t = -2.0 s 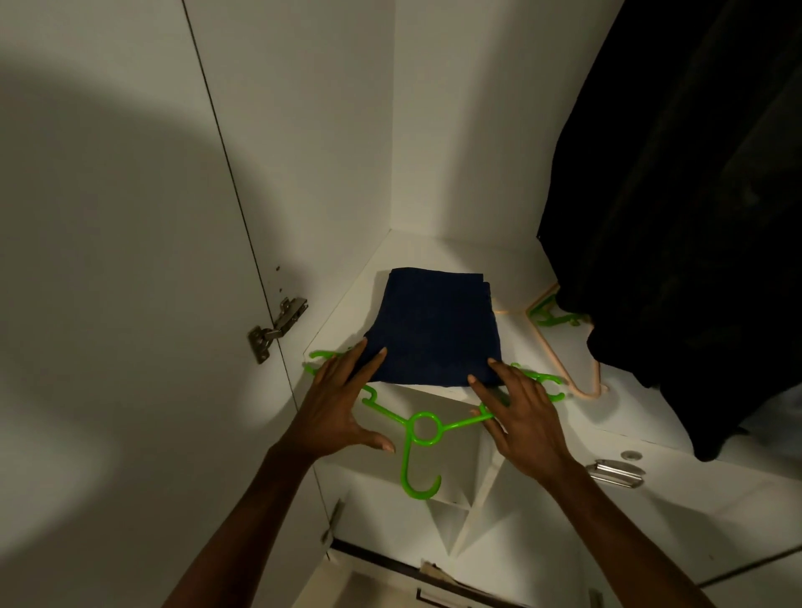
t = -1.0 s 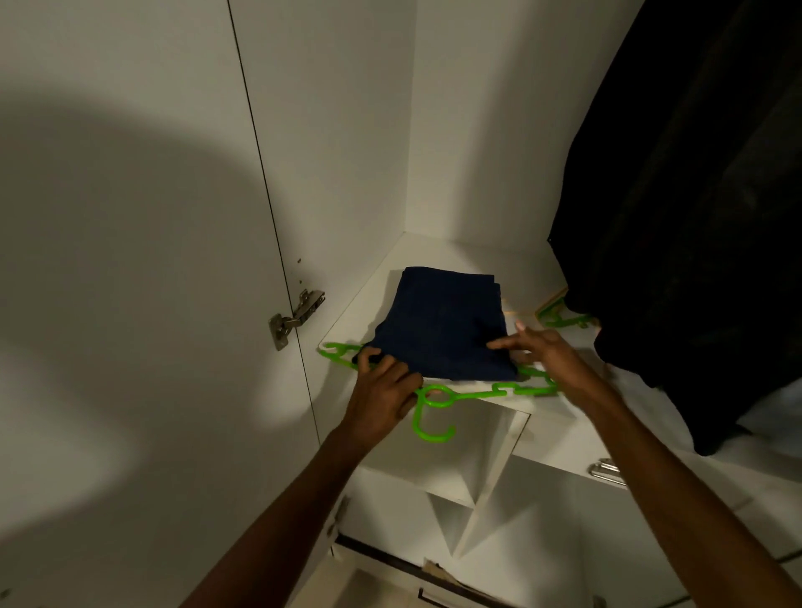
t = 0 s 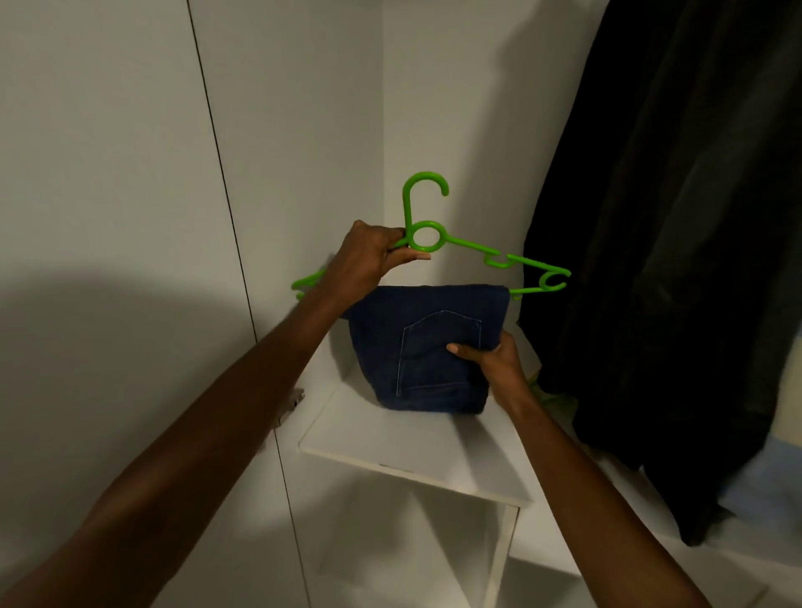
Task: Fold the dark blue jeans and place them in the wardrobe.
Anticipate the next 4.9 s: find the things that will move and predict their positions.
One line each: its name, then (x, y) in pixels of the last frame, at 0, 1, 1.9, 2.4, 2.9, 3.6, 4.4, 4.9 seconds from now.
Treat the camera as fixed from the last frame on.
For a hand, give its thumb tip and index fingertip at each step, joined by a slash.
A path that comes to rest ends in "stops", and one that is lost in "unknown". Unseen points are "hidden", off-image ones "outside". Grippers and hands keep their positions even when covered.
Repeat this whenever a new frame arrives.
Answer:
dark blue jeans: (429, 345) (424, 298) (423, 118) (415, 47) (385, 14) (370, 44) (359, 55) (371, 29)
green plastic hanger: (427, 237) (421, 122) outside outside outside outside outside outside
left hand: (421, 251)/(391, 259) (428, 136)/(397, 148) outside outside outside outside outside outside
right hand: (452, 352)/(466, 325) (491, 199)/(479, 203) outside/(466, 19) unknown

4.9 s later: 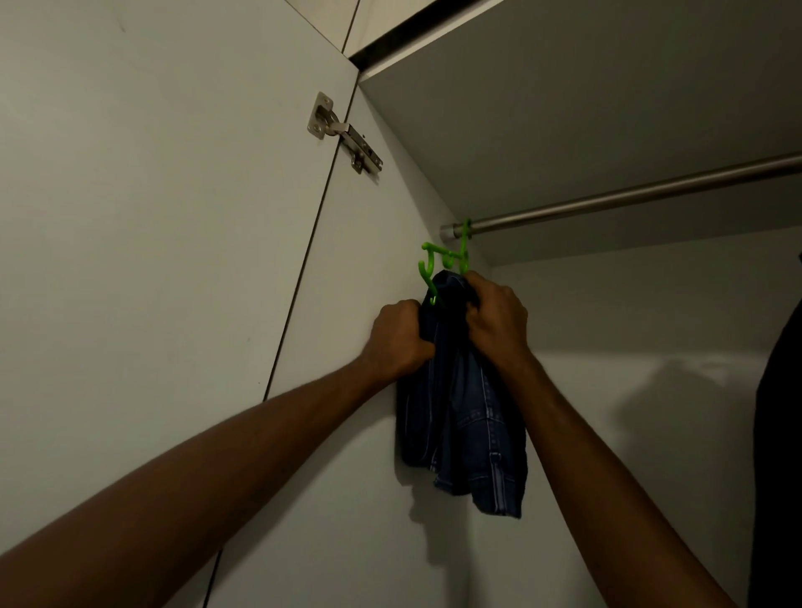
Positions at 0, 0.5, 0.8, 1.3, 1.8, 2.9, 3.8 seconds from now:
dark blue jeans: (459, 395) (445, 408) (451, 411) (447, 413) (456, 414) (435, 399) (435, 399)
left hand: (422, 344)/(415, 334) (445, 326)/(428, 307) (470, 316)/(452, 304) (421, 308)/(418, 320) (467, 366)/(433, 347) outside/(346, 567) unknown
right hand: (476, 300)/(459, 281) (448, 334)/(441, 304) (457, 322)/(439, 306) (473, 324)/(464, 337) (478, 367)/(468, 378) (466, 579)/(492, 549) unknown

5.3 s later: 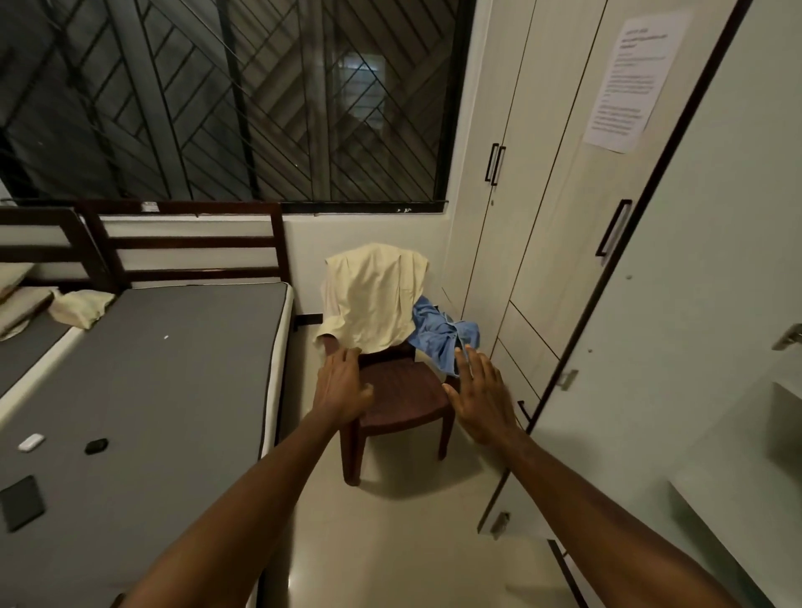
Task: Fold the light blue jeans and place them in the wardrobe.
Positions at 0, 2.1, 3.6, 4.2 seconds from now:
light blue jeans: (440, 335) (444, 329) (454, 324) (433, 315)
left hand: (368, 388)/(359, 357) (445, 322)/(438, 321) (426, 298)/(429, 293) (428, 263)/(440, 260)
right hand: (444, 385)/(458, 354) (461, 342)/(466, 329) (501, 326)/(503, 332) (477, 301)/(472, 301)

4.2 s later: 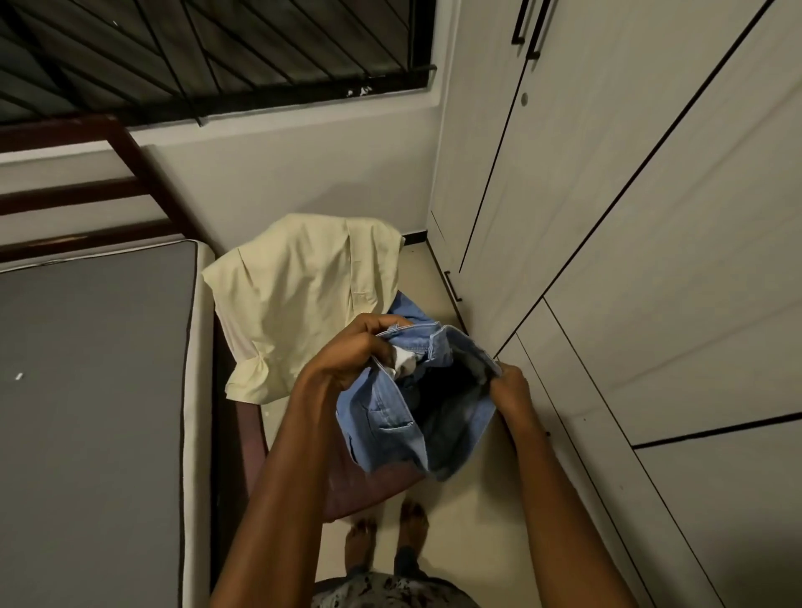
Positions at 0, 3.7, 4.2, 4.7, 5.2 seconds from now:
light blue jeans: (411, 395) outside hidden hidden hidden
left hand: (387, 364)/(415, 341) outside unknown

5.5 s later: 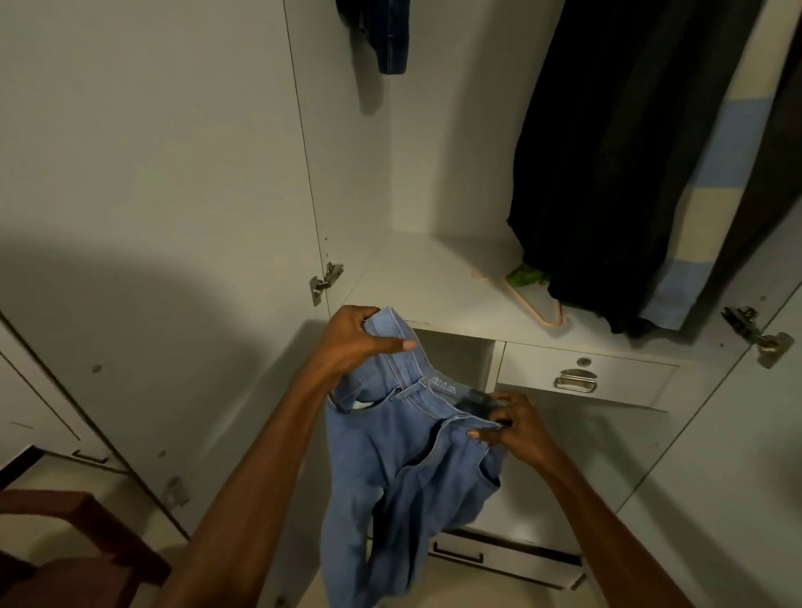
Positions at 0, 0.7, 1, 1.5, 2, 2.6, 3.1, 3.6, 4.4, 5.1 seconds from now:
light blue jeans: (401, 451) (395, 440) (391, 434) (383, 429) (402, 432) (429, 458) (437, 465) (424, 469) (400, 452) (412, 443)
left hand: (410, 346)/(381, 346) (404, 321)/(370, 330) (396, 291)/(358, 313) (381, 273)/(354, 298) (358, 324)/(340, 338) (350, 434)/(336, 426) (426, 402)/(396, 383) (396, 374)/(392, 383) (367, 361)/(376, 373) (395, 338)/(401, 337)
right hand: (468, 434)/(479, 433) (422, 452)/(425, 430) (411, 401)/(412, 405) (412, 392)/(411, 383) (448, 372)/(463, 350) (432, 352)/(432, 350) (425, 367)/(402, 363) (416, 378)/(410, 373) (425, 395)/(413, 348) (422, 385)/(434, 378)

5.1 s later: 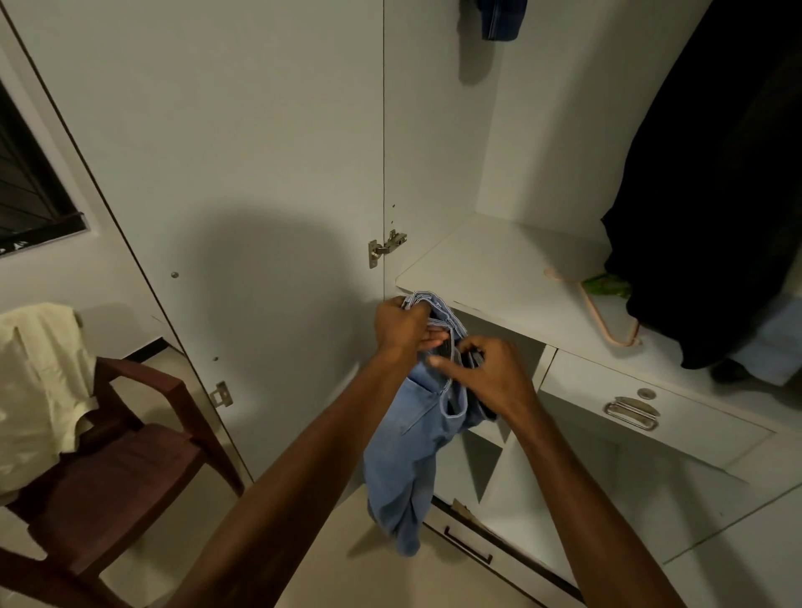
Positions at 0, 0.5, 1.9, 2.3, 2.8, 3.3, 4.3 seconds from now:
light blue jeans: (416, 414) (435, 411) (493, 412) (464, 386) (463, 342) (501, 291) (501, 325)
left hand: (427, 312)/(433, 312) (456, 308)/(457, 316) (490, 308)/(483, 288) (483, 284)/(481, 265) (470, 209)/(469, 203) (507, 164)/(504, 169) (518, 281)/(506, 253)
right hand: (437, 361)/(453, 359) (482, 379)/(498, 338) (570, 337)/(562, 321) (562, 315)/(570, 296) (549, 256)/(552, 246) (575, 199)/(578, 195) (553, 252)/(565, 246)

